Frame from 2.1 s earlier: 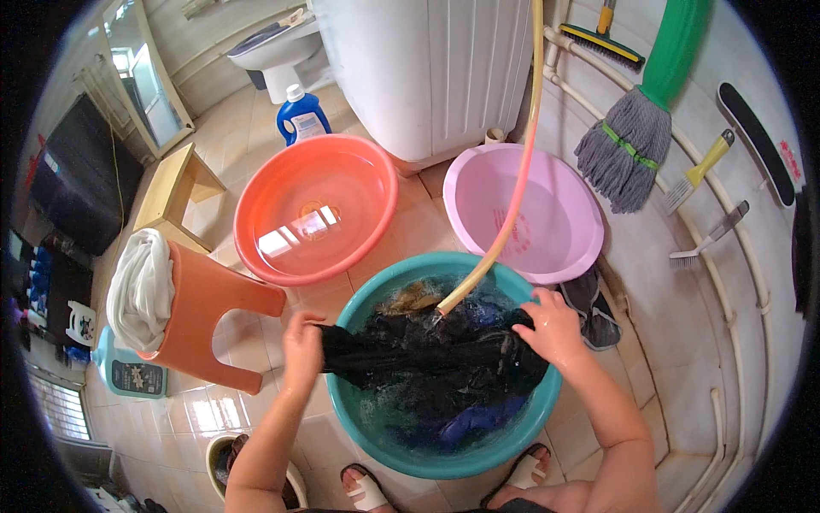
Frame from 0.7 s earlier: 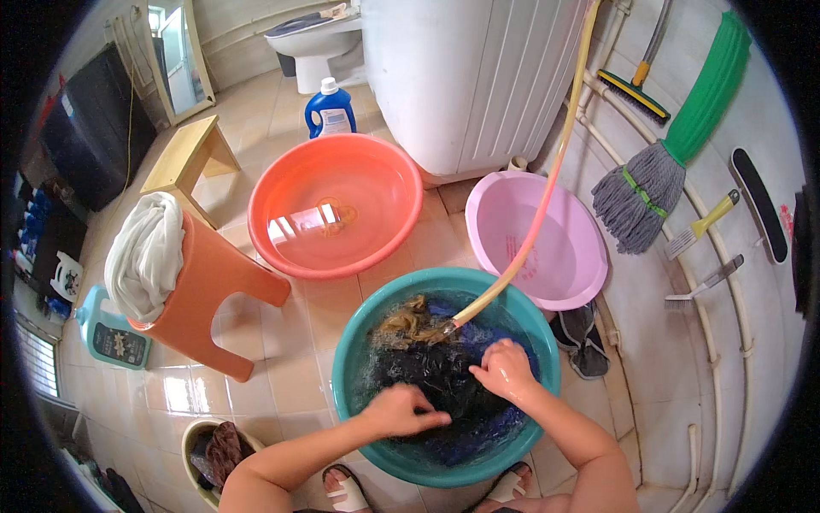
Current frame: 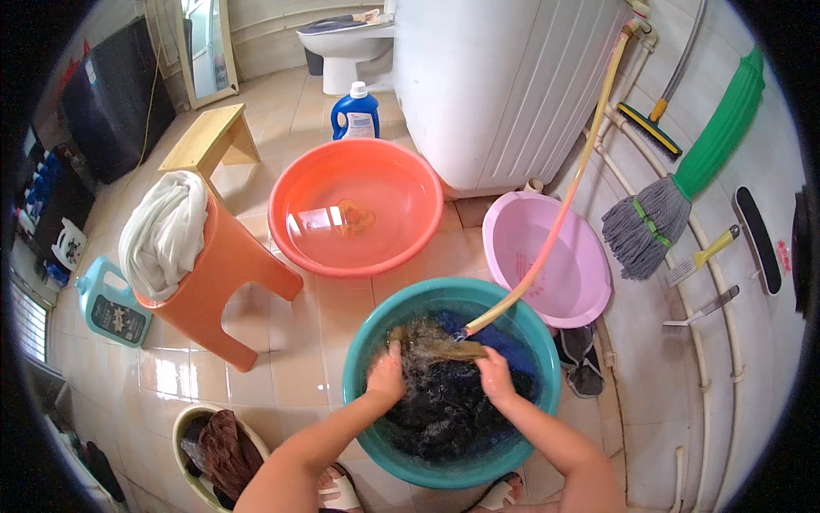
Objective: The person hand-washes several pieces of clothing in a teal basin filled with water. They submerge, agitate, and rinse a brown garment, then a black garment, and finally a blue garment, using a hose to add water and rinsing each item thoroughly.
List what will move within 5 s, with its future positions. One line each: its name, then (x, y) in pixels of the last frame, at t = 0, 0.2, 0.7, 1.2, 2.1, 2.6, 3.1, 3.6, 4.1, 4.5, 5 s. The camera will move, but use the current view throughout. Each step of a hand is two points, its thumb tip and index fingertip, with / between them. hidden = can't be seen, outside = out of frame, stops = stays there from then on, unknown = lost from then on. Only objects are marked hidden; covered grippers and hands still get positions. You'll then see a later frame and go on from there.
black garment with tan lining: (442, 385) (453, 387) (458, 393) (439, 403) (518, 223) (399, 353) (376, 338) (410, 332) (430, 271) (436, 220) (441, 212)
yellow-pink rubber hose: (570, 199) (570, 199) (570, 199) (570, 199) (570, 199) (570, 199) (596, 177) (626, 186) (627, 179) (625, 180) (636, 185)
left hand: (400, 380)/(394, 344) (399, 374)/(388, 346) (398, 361)/(405, 349) (401, 383)/(405, 377) (396, 21)/(432, 17) (397, 307)/(383, 294) (375, 272)/(363, 273) (416, 265)/(403, 259) (418, 102)/(395, 113) outside outside
right hand: (476, 356)/(470, 349) (512, 363)/(502, 349) (516, 354)/(520, 336) (454, 378)/(451, 366) (703, 99)/(683, 74) (470, 299)/(482, 290) (472, 286)/(469, 287) (490, 250)/(487, 252) (486, 254)/(481, 254) (488, 265)/(488, 264) (481, 265)/(477, 264)

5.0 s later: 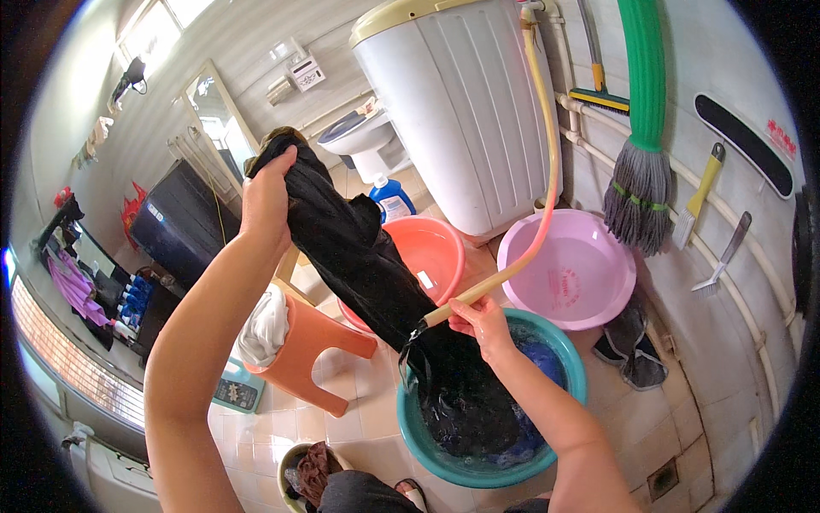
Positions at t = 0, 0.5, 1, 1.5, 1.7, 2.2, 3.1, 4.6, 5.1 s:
black garment with tan lining: (372, 282) (354, 278) (339, 263) (412, 377) (423, 375) (409, 347) (405, 365) (415, 320) (415, 318)
left hand: (290, 148)/(300, 151) (271, 147)/(286, 149) (263, 166)/(283, 164) (383, 353)/(376, 357) (400, 368)/(384, 332) (446, 381)/(404, 341) (384, 344)/(380, 310) (373, 271)/(354, 260) (371, 288)/(364, 255)
right hand: (454, 300)/(459, 298) (497, 337)/(502, 341) (413, 362)/(430, 315) (409, 365)/(424, 322) (416, 359)/(430, 321) (389, 304)/(398, 305) (495, 299)/(495, 300) (483, 293)/(489, 293) (497, 282)/(503, 283)

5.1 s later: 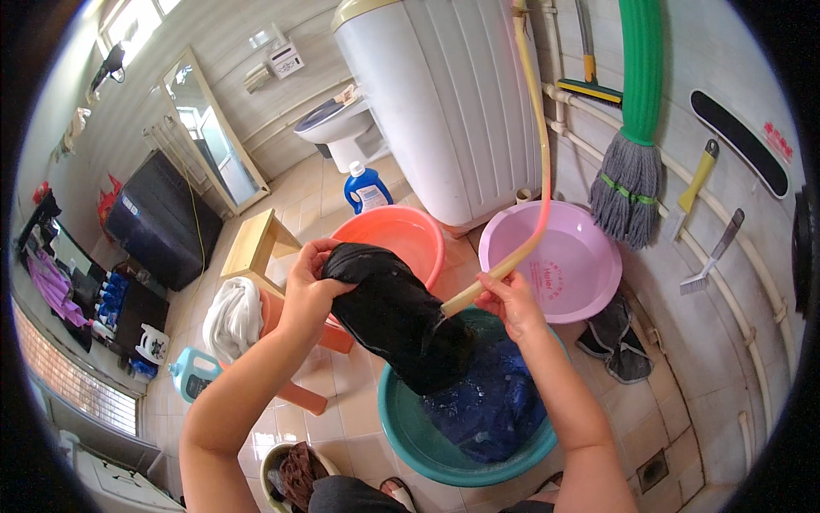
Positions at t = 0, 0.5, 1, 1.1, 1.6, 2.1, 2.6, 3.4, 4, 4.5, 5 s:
black garment with tan lining: (397, 314) (381, 310) (406, 341) (416, 347) (434, 357) (390, 319) (355, 296) (347, 293) (348, 294) (335, 292) (364, 328)
left hand: (349, 283)/(341, 246) (329, 286)/(329, 246) (364, 314)/(377, 297) (377, 328)/(396, 310) (399, 339)/(417, 316) (327, 304)/(336, 254) (276, 258)/(275, 213) (275, 263)/(271, 207) (254, 270)/(243, 217) (262, 301)/(242, 251) (338, 346)/(384, 355)
right hand: (482, 274)/(488, 276) (488, 279)/(496, 279) (486, 261)/(492, 264) (482, 258)/(486, 262) (479, 260)/(480, 263) (478, 277)/(483, 281) (491, 292)/(499, 293) (451, 358)/(461, 293) (443, 393)/(446, 342) (395, 324)/(409, 296) (362, 317)/(377, 269)

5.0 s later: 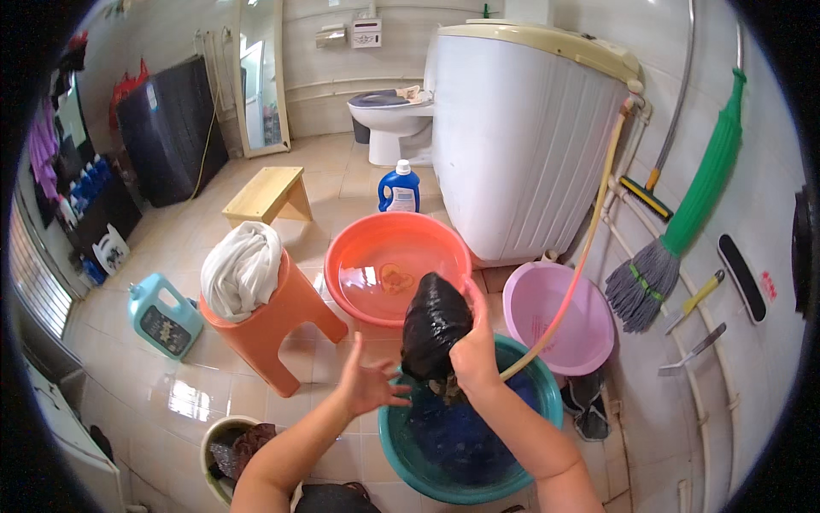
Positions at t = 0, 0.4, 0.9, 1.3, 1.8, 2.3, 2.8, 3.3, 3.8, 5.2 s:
black garment with tan lining: (433, 331) (431, 355) (452, 354) (462, 341) (483, 382) (460, 402) (459, 353) (437, 351) (468, 365) (477, 348)
yellow-pink rubber hose: (586, 250) (586, 250) (586, 250) (586, 250) (586, 250) (586, 250) (586, 250) (576, 268) (588, 253) (590, 259)
left hand: (365, 338)/(399, 360) (402, 334)/(446, 335) (397, 314)/(422, 314) (436, 326)/(422, 310) (487, 429)/(492, 388) (467, 452)/(491, 424) (450, 358)/(440, 316) (433, 343)/(427, 301) (455, 360)/(459, 319) (467, 347)/(457, 306)
right hand: (438, 320)/(465, 279) (424, 358)/(442, 314) (503, 380)/(496, 331) (508, 322)/(478, 318) (494, 340)/(471, 353) (455, 376)/(457, 371) (492, 340)/(479, 351) (507, 364)/(508, 370) (524, 324)/(521, 326) (531, 328)/(530, 329)

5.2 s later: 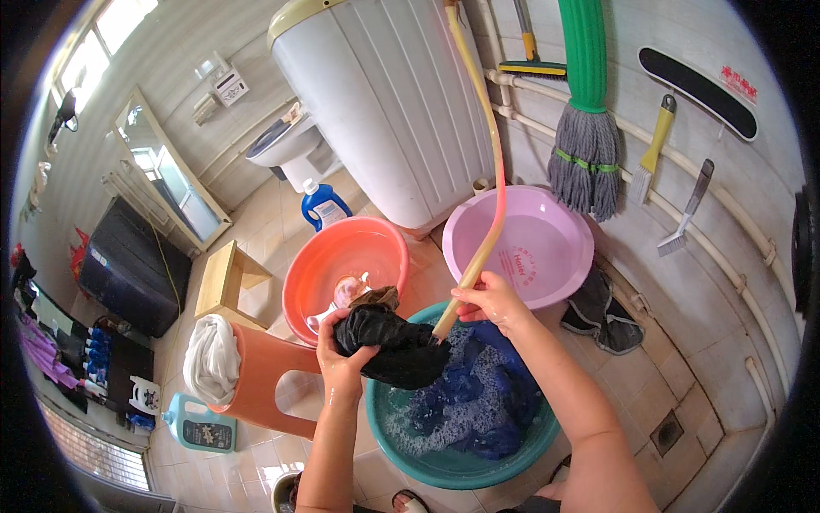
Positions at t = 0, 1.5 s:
black garment with tan lining: (391, 344) (422, 369)
yellow-pink rubber hose: (500, 173) (519, 169)
left hand: (377, 348)/(349, 313) (394, 385)/(388, 344)
right hand: (453, 290)/(460, 288) (461, 259)/(465, 262)

